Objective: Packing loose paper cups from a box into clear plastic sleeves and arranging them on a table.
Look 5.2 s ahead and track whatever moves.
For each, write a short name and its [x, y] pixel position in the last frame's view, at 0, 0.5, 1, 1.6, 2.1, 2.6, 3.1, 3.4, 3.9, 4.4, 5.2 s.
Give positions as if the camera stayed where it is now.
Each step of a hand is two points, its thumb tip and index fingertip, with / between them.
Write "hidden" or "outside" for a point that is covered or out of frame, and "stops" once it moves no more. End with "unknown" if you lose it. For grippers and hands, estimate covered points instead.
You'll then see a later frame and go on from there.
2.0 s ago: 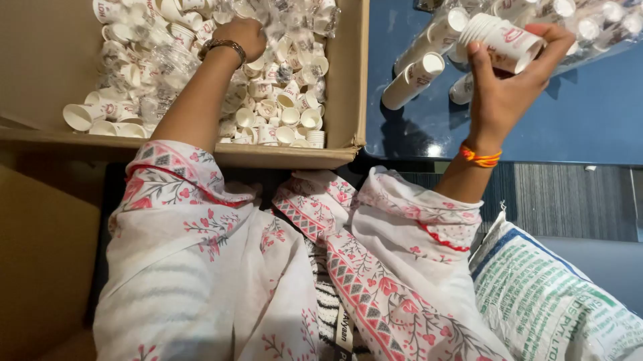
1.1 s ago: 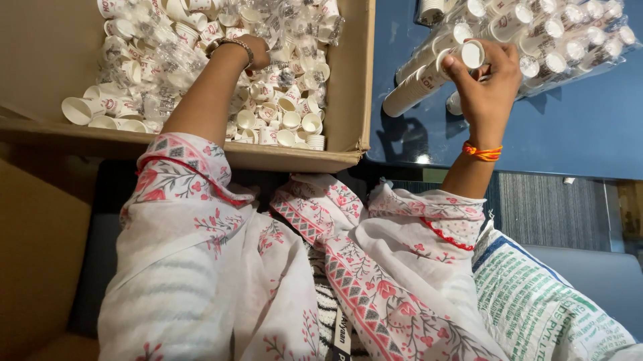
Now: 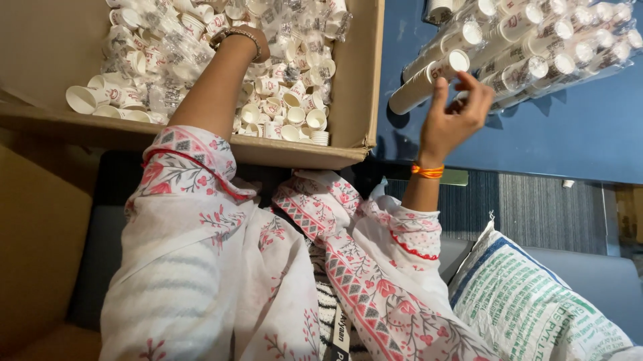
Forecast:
tall stack of paper cups: [428, 83] [428, 83] [428, 83] [428, 83] [428, 83] [428, 83] [428, 83] [424, 91] [440, 84] [354, 85] [317, 93]
clear plastic sleeve: hidden [270, 57] [276, 57] [282, 37] [281, 45] [422, 113] [454, 114] [461, 61] [466, 80] [358, 89] [317, 93]
left hand: [253, 54]/[251, 50] [225, 41]/[209, 19] [266, 48]/[267, 47] [275, 22]/[275, 1] [279, 4]/[279, 2] [360, 66]/[382, 32] [451, 42]/[447, 55] [425, 58]/[418, 70] [402, 82]/[399, 74] outside/[334, 2] [337, 28]/[336, 49]
right hand: [440, 77]/[461, 73] [303, 76]/[304, 65] [294, 65]/[295, 43] [312, 39]/[318, 45] [307, 28]/[313, 9] [371, 49]/[370, 50] [482, 73]/[476, 65] [447, 84]/[442, 81] [422, 100]/[431, 93] [369, 20]/[368, 16] [337, 48]/[343, 42]

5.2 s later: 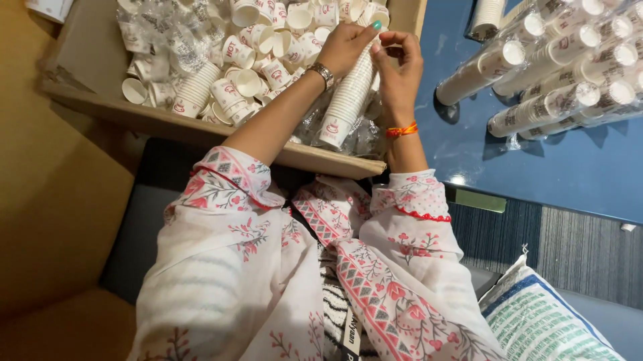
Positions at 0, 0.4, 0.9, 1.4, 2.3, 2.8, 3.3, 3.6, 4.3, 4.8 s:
tall stack of paper cups: [350, 92] [356, 68] [497, 102] [500, 97] stops
clear plastic sleeve: [350, 92] [353, 71] [497, 102] [500, 97] stops
tall stack of paper cups: hidden hidden hidden hidden [315, 24] [334, 13] [338, 11] [311, 18] outside [333, 2]
left hand: [377, 27]/[374, 50] [360, 5]/[367, 17] [334, 19]/[331, 15] [302, 83]/[301, 59] outside [309, 58]/[302, 32] [280, 13]/[280, 9] [304, 16]/[304, 14] [291, 65]/[298, 34] [326, 40]/outside
right hand: [374, 47]/[382, 42] [381, 75]/[389, 31] [453, 117]/[479, 120] [352, 21]/[351, 8] [306, 36]/outside [324, 26]/outside [329, 26]/outside [314, 42]/outside [321, 15]/outside [318, 18]/outside

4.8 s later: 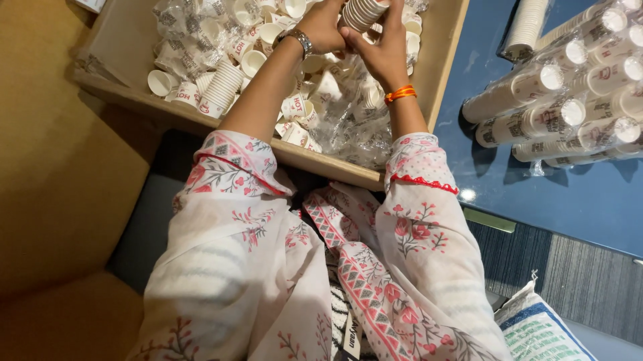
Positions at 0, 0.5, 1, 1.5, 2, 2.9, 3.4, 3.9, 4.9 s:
tall stack of paper cups: [363, 12] [372, 20] [361, 25] [344, 36] [361, 26] [355, 23] [358, 25] [359, 36] [491, 127]
left hand: [352, 48]/[355, 3] [349, 45]/[348, 27] [319, 70]/[319, 48] [328, 51]/[335, 17] [344, 37]/[335, 8] unknown
right hand: [347, 26]/outside [352, 22]/outside [349, 40]/[373, 3] [359, 58]/[348, 8] [352, 45]/[369, 3] [351, 41]/outside [359, 48]/[371, 6] [365, 23]/[364, 8] [452, 134]/[479, 129]

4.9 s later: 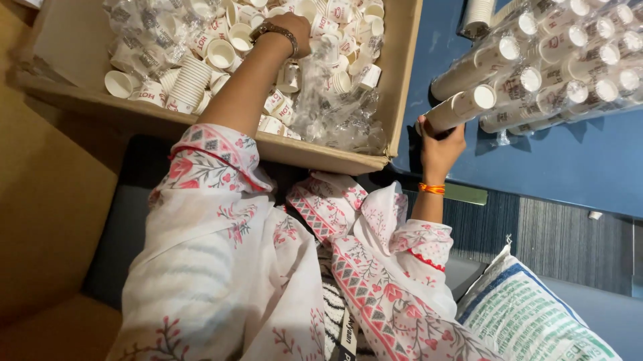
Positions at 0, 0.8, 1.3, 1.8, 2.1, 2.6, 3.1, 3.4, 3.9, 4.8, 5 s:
tall stack of paper cups: [457, 110] [470, 99] [455, 110] [455, 108] [457, 114] [457, 114] [457, 114] [457, 114] [441, 121] [332, 103] [345, 82]
clear plastic sleeve: hidden hidden [359, 122] [363, 59] [387, 65] [456, 69] [431, 149] [535, 99] [461, 106] [331, 103] [344, 83]
white paper cup: hidden [414, 91] [483, 89] [478, 93] [475, 96] hidden hidden hidden hidden hidden hidden
left hand: [313, 55]/[305, 44] [415, 84]/[421, 68] [338, 142]/[347, 122] [345, 20]/[347, 40] outside/[353, 10] outside/[358, 14] [478, 84]/[484, 90] [463, 58]/[456, 71] [421, 106]/[413, 99] [344, 19]/[342, 27] [344, 8]/[341, 19]
right hand: [421, 120]/[446, 113] [438, 105]/[455, 74] [466, 91]/[483, 71] [468, 91]/[496, 76] [393, 108]/[417, 78] [488, 109]/[484, 105] [496, 120]/[502, 126] [503, 123]/[502, 110] [441, 148]/[444, 141] [352, 39]/[349, 29] [358, 39]/[347, 26]

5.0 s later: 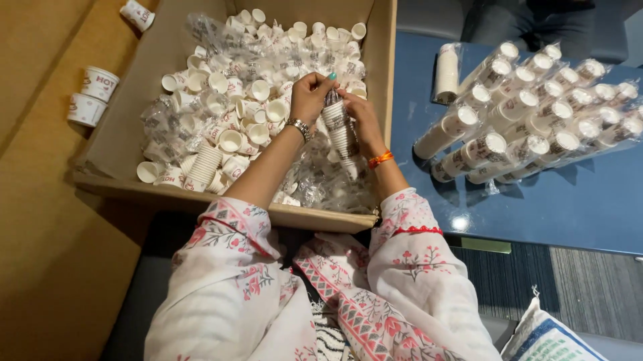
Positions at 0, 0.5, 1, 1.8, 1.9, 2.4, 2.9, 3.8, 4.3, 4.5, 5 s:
tall stack of paper cups: [341, 135] [339, 134] [383, 139] [473, 137] [461, 142] stops
clear plastic sleeve: [341, 135] [339, 134] [383, 139] [473, 137] [461, 142] stops
tall stack of paper cups: hidden hidden hidden hidden hidden hidden hidden [320, 81] [321, 89] [318, 92] [290, 100]
left hand: [333, 78]/[332, 86] [345, 93]/[340, 92] [353, 83]/[365, 94] [322, 95]/[321, 97] [304, 105]/[300, 103] [282, 114]/[284, 111] [293, 129]/[296, 103] [312, 112]/[310, 77] [305, 155]/[296, 135] [302, 156]/[300, 140] [262, 113]/[267, 90]
right hand: [347, 100]/[337, 91] [350, 88]/[360, 79] [380, 135]/[398, 110] [442, 159]/[470, 160] [445, 164]/[460, 164] [312, 123]/[332, 124] [305, 119]/[302, 108] [304, 91]/[323, 66] [317, 100]/[330, 66] [319, 106]/[326, 73] [299, 117]/[301, 84]

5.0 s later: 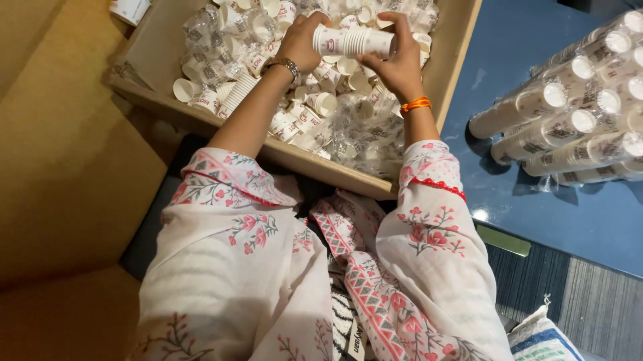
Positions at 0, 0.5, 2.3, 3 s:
tall stack of paper cups: [354, 42] [366, 40] [351, 48] [488, 99]
white paper cup: hidden hidden [332, 10] [328, 26]
left hand: [317, 53]/[329, 26] [358, 78]/[359, 29] [350, 18]/[350, 5] outside/[335, 3]
right hand: [360, 64]/[373, 24] [363, 49]/[371, 22] [345, 87]/[348, 57] [442, 126]/[465, 96]

